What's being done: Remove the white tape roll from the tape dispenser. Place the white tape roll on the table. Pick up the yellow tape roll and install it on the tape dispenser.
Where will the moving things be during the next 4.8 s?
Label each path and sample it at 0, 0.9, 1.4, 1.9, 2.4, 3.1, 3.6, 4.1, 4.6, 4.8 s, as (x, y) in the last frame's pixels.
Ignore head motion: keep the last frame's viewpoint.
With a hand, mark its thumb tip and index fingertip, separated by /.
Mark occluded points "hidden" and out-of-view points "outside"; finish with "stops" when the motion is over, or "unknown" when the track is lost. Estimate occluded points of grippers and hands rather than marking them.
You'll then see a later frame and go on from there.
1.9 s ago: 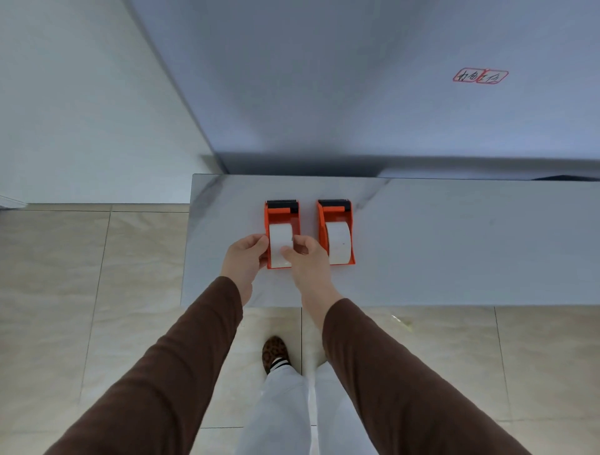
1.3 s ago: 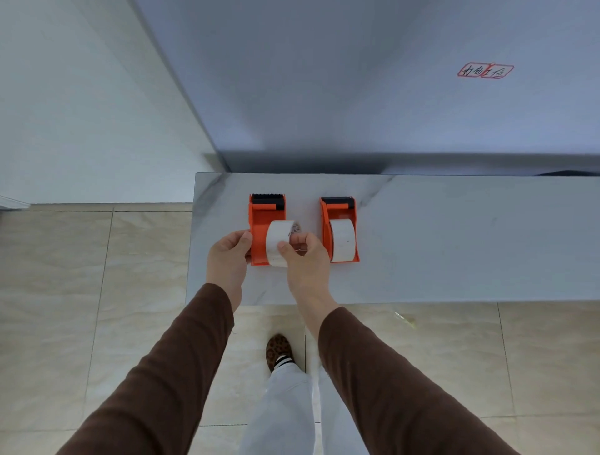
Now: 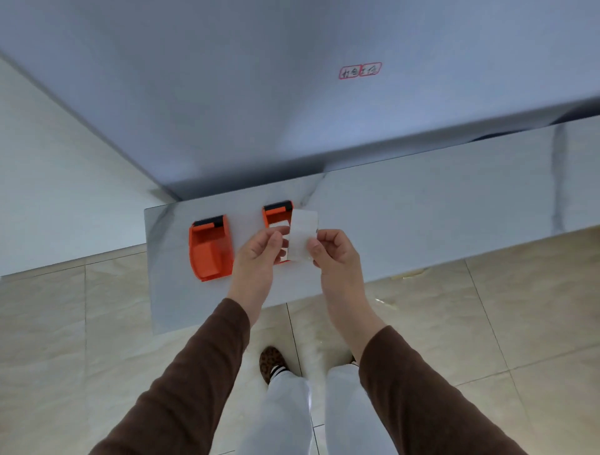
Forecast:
white tape roll: (302, 235) outside outside outside outside outside outside outside outside outside
left hand: (275, 235)/(291, 229) outside outside outside outside outside outside outside outside outside/(599, 228)
right hand: (310, 243)/(311, 239) outside outside outside outside outside outside outside outside outside

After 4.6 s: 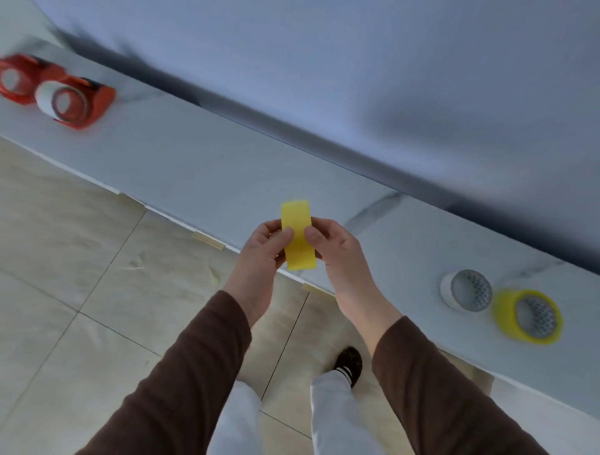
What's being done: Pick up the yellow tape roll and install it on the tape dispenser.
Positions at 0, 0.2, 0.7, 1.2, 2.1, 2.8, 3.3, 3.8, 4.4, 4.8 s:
orange tape dispenser: (25, 78) (25, 78) (25, 78) (25, 78) (25, 78) (25, 78) (10, 64) outside outside outside
yellow tape roll: (298, 235) (213, 237) (54, 200) outside outside outside outside outside outside outside
left hand: (289, 232)/(293, 225) (200, 234)/(210, 225) (35, 196)/(54, 187) outside outside outside outside outside outside outside
right hand: (307, 230)/(304, 223) (218, 230)/(217, 225) (48, 190)/(55, 188) outside outside outside outside outside outside outside

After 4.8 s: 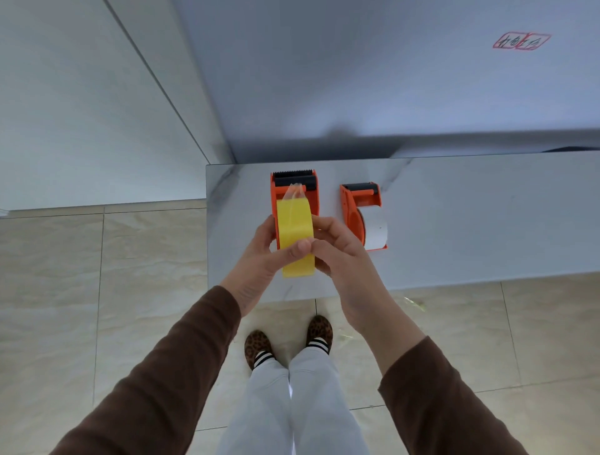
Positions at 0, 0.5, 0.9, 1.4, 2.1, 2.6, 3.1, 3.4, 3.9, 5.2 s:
orange tape dispenser: (294, 202) (300, 211) (305, 214) (318, 217) (324, 218) (330, 226) (336, 226) (326, 210) (311, 184) (281, 211)
yellow tape roll: (295, 236) (312, 250) (315, 256) (323, 251) (335, 260) (338, 269) (338, 264) (326, 248) (303, 227) (279, 229)
left hand: (312, 243)/(303, 211) (327, 273)/(314, 227) (326, 270)/(325, 248) (336, 267)/(309, 212) (351, 276)/(342, 230) (352, 287)/(318, 215) (363, 308)/(320, 221) (349, 277)/(308, 210) (324, 239)/(328, 218) (278, 217)/(277, 216)
right hand: (309, 239)/(302, 222) (316, 206)/(302, 187) (331, 208)/(330, 215) (356, 191)/(353, 197) (356, 210)/(366, 212) (351, 200)/(360, 202) (370, 162)/(375, 164) (359, 154)/(364, 153) (296, 176)/(287, 189) (290, 226)/(274, 227)

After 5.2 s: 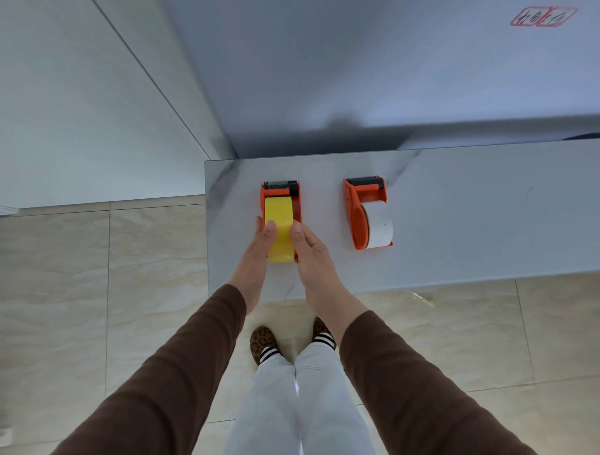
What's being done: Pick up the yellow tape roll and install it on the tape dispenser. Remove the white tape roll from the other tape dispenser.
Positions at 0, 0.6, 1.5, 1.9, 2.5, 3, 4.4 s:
orange tape dispenser: (367, 212) (367, 212) (390, 209) (392, 200) (380, 210) (385, 214) hidden
white tape roll: (377, 224) (377, 224) (379, 225) (391, 220) (413, 218) (434, 231) outside
left hand: (277, 216)/(278, 214) (271, 228)/(276, 221) (376, 207)/(365, 207) (374, 213)/(390, 215) (366, 213)/(375, 214) (366, 213)/(360, 209) outside
right hand: (291, 225)/(274, 226) (296, 232)/(277, 229) (398, 216)/(395, 210) (400, 219)/(401, 215) (424, 222)/(420, 217) (444, 235)/(443, 227) outside

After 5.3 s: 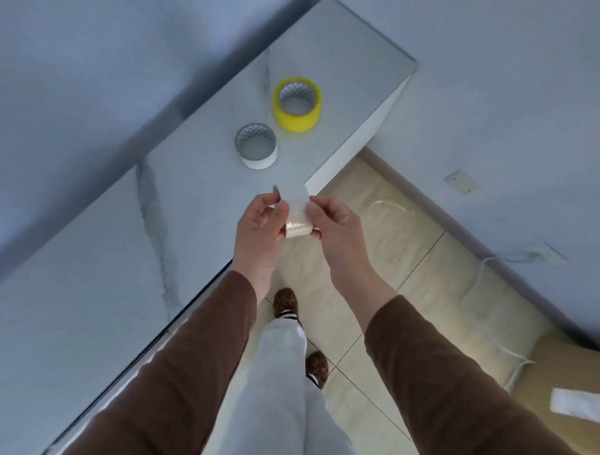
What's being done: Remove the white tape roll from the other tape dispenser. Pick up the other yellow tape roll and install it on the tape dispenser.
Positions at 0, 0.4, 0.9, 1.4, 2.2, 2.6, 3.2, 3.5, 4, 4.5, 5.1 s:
white tape roll: (294, 210) (294, 127) (334, 80) (332, 78) (305, 97) (306, 100) (306, 100) hidden hidden hidden hidden
yellow tape roll: (297, 104) (297, 104) (297, 104) (297, 100) (238, 74) (183, 146) (8, 402) outside outside outside outside
left hand: (284, 205)/(288, 202) (283, 120)/(285, 114) (295, 81)/(288, 80) (276, 105)/(269, 97) (209, 69)/(224, 77) (168, 149)/(173, 144) outside outside outside outside outside
right hand: (311, 208)/(304, 205) (301, 116)/(295, 115) (340, 65)/(338, 62) (341, 63)/(336, 60) (296, 92)/(291, 97) (181, 120)/(199, 148) (2, 389)/(8, 383) outside outside outside outside

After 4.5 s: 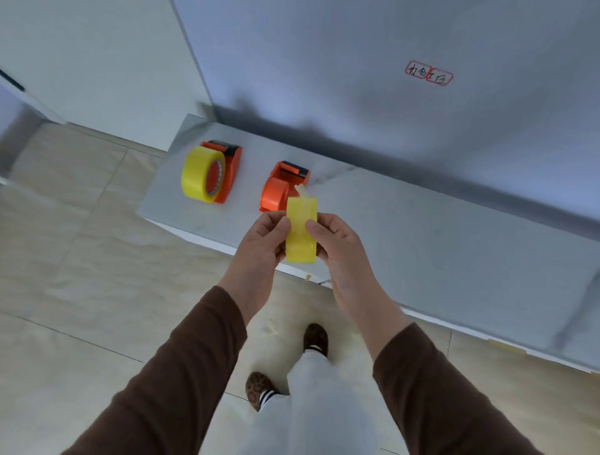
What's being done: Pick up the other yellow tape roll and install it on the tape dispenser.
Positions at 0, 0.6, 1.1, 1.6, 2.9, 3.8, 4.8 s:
orange tape dispenser: (283, 188) (283, 188) (283, 188) (303, 171) (306, 178) (300, 174) (310, 169)
yellow tape roll: (301, 230) (301, 183) (299, 195) (296, 193) (298, 202) (291, 196) (292, 185)
left hand: (286, 219)/(297, 217) (277, 164)/(282, 169) (274, 177)/(278, 185) (284, 177)/(295, 184) (295, 210)/(308, 200) (287, 183)/(291, 161) (295, 189)/(298, 156)
right hand: (308, 224)/(304, 221) (307, 181)/(304, 177) (306, 195)/(304, 189) (311, 190)/(306, 183) (319, 174)/(317, 182) (329, 174)/(329, 181) (343, 147)/(349, 151)

